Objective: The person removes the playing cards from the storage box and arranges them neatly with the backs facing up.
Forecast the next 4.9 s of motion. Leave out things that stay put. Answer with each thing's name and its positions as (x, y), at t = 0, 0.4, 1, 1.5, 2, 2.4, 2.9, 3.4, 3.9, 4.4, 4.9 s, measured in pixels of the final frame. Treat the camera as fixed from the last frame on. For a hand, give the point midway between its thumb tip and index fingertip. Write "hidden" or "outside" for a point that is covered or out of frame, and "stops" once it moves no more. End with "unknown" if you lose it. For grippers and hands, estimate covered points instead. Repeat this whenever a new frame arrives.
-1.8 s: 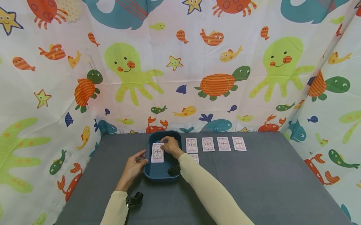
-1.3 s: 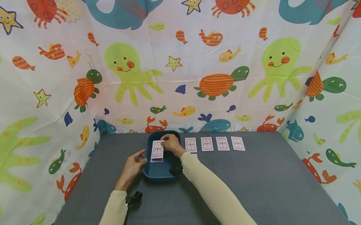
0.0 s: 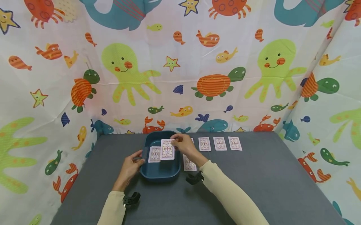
red-backed playing card: (168, 149) (176, 151) (193, 155) (203, 157) (208, 160) stops
right hand: (173, 140) (182, 142) (198, 145) (207, 148) (212, 150) (213, 153) (212, 153) (212, 153) (211, 153) (211, 151) (208, 148)

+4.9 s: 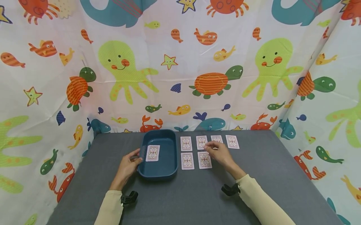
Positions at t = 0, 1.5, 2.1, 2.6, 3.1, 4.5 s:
right hand: (206, 146) (175, 137) (162, 135) (156, 133) (155, 134) (158, 147)

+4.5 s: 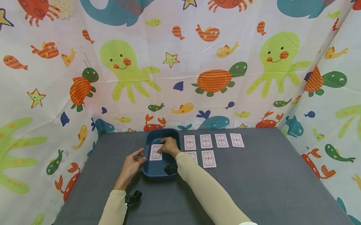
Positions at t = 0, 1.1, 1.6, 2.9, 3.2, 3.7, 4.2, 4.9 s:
red-backed playing card: (156, 153) (156, 149) (155, 148) (169, 149) (177, 152) (189, 154) (203, 156) (222, 157)
right hand: (161, 146) (162, 143) (160, 140) (173, 139) (180, 142) (192, 143) (206, 146) (225, 147)

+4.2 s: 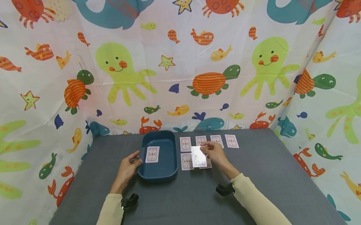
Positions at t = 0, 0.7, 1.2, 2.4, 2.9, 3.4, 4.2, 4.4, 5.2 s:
red-backed playing card: (199, 156) (218, 157) (221, 158) stops
right hand: (202, 146) (221, 147) (223, 149) (224, 150) (221, 144) (211, 139) (193, 137) (188, 136) (166, 134)

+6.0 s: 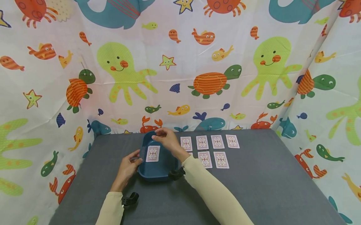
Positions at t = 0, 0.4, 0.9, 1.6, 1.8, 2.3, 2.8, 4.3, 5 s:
red-backed playing card: (153, 154) (153, 154) (153, 154) (153, 154) (153, 154) (153, 153) (154, 154) (153, 144) (162, 146)
right hand: (156, 134) (154, 136) (155, 138) (158, 143) (158, 145) (158, 148) (159, 149) (160, 136) (169, 137)

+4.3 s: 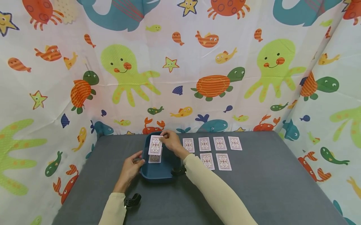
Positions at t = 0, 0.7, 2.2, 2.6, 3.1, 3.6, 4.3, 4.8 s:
red-backed playing card: (156, 145) (165, 147) (208, 156) (221, 158) (233, 159) (238, 161) stops
right hand: (162, 137) (172, 138) (214, 147) (225, 148) (238, 149) (242, 152) (242, 154) (243, 148)

